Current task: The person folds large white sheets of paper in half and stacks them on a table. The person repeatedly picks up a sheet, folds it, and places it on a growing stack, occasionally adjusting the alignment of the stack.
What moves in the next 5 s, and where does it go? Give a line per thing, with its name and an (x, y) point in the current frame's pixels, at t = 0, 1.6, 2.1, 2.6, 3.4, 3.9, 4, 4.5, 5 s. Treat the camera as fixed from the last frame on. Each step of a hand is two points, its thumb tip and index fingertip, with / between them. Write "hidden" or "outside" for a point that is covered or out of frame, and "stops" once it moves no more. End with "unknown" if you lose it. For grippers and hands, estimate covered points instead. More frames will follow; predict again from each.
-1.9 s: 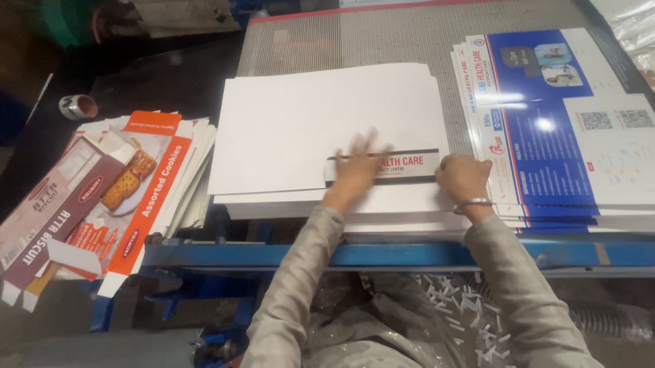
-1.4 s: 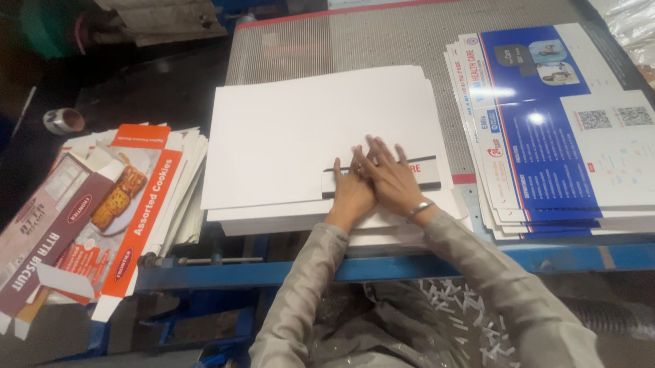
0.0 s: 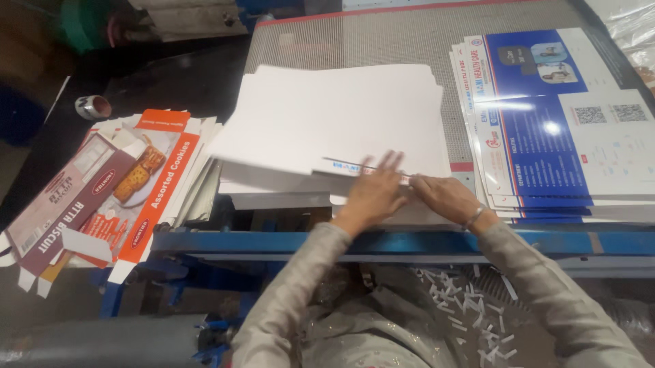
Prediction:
white and blue printed folder sheet: (336, 125) hidden (553, 117) stops
left hand: (400, 193)/(395, 167) (389, 189)/(365, 161) (385, 193)/(372, 179) (377, 191)/(366, 183) (382, 198)/(369, 188) (393, 208)/(376, 189) (398, 212)/(380, 188) (408, 209)/(393, 182) (415, 189)/(412, 186)

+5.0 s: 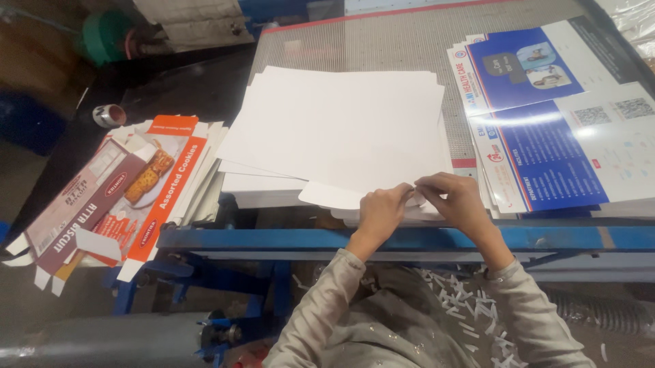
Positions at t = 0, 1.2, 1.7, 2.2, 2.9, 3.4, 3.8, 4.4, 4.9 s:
white and blue printed folder sheet: (336, 131) (329, 130) (329, 128) (332, 129) (325, 132) (323, 127) (332, 127) stops
left hand: (412, 192)/(410, 190) (400, 196)/(401, 191) (398, 198)/(402, 193) (402, 192)/(401, 189) (406, 181)/(403, 180) (397, 183)/(385, 174) (352, 160)/(336, 144) (368, 171)/(362, 151) (365, 180)/(363, 153)
right hand: (421, 191)/(418, 182) (407, 190)/(406, 183) (403, 192)/(407, 185) (494, 271)/(497, 256) (422, 192)/(428, 189) (425, 182)/(430, 180) (441, 172)/(445, 172) (439, 168)/(450, 168) (344, 177)/(345, 143)

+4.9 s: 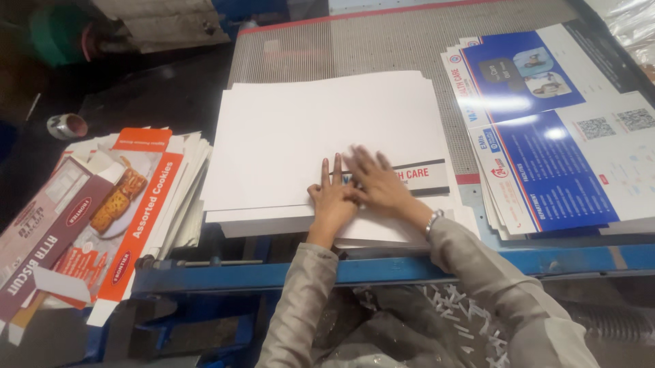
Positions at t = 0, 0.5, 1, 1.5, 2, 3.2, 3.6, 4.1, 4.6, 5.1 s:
white and blue printed folder sheet: (325, 141) (330, 139) (323, 139) (324, 146) (324, 159) (341, 155) (336, 140) (447, 135) (580, 128) (580, 128)
left hand: (365, 194)/(361, 164) (378, 188)/(375, 161) (352, 157)/(342, 138) (368, 190)/(355, 167) (419, 228)/(399, 221) (423, 237)/(410, 240) (397, 221)/(372, 196) (351, 217)/(313, 193) (382, 240)/(356, 200) (382, 239)/(358, 205)
right hand: (343, 194)/(342, 155) (399, 148)/(403, 118) (389, 157)/(396, 129) (423, 214)/(416, 202) (423, 223)/(420, 216) (413, 235)/(416, 233) (445, 209)/(441, 205) unknown

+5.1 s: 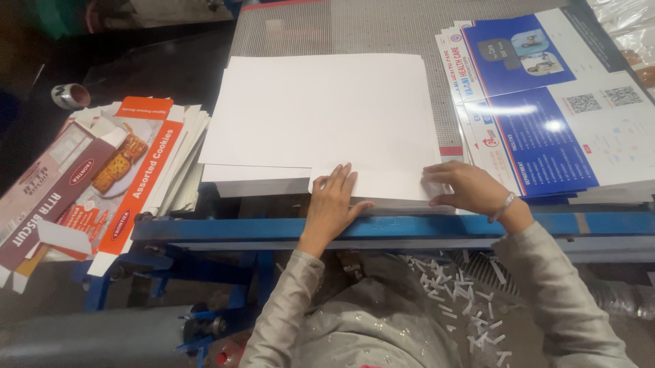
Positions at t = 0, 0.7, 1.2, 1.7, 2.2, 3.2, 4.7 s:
left hand: (373, 205)/(352, 173) (422, 189)/(408, 187) (408, 208)/(398, 180) (417, 219)/(403, 182) (318, 174)/(300, 139) (393, 150)/(384, 150) (386, 178)/(386, 166)
right hand: (432, 203)/(424, 180) (419, 171)/(423, 175) (415, 192)/(409, 179) (413, 192)/(413, 189) (440, 162)/(436, 171) (412, 180)/(421, 148) (391, 169)/(391, 163)

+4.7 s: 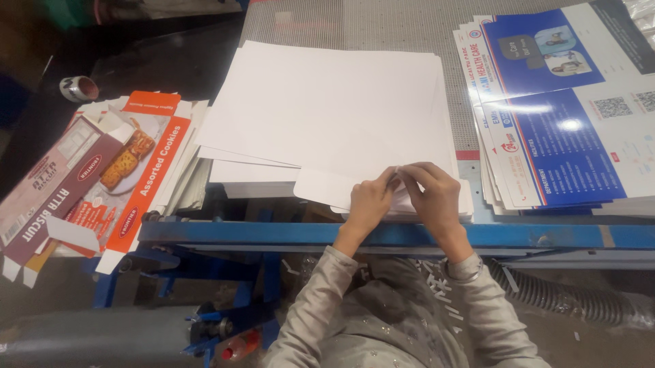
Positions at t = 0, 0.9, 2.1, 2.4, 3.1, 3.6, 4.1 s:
left hand: (396, 181)/(397, 169) (401, 187)/(399, 179) (401, 185)/(399, 177) (406, 185)/(400, 180) (406, 187)/(403, 175) (353, 161)/(332, 149) (354, 160)/(333, 148)
right hand: (403, 173)/(403, 167) (409, 177)/(406, 173) (412, 174)/(416, 169) (516, 259)/(511, 240) (421, 182)/(425, 181) (437, 171)/(442, 169) (439, 169)/(443, 169)

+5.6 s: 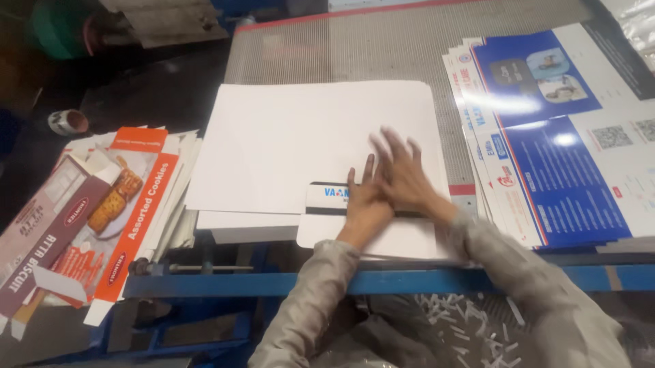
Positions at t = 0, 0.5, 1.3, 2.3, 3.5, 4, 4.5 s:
white and blue printed folder sheet: (313, 146) (316, 158) (321, 194) (344, 181) (590, 101) (579, 141) (585, 149)
left hand: (400, 205)/(395, 168) (392, 196)/(391, 175) (412, 247)/(401, 237) (398, 242)/(392, 245) (370, 254)/(343, 209) (359, 245)/(332, 208) (382, 282)/(361, 235)
right hand: (370, 183)/(377, 140) (387, 166)/(393, 141) (410, 254)/(412, 237) (395, 247)/(408, 246) outside (651, 224)/outside (483, 274)/(481, 236)

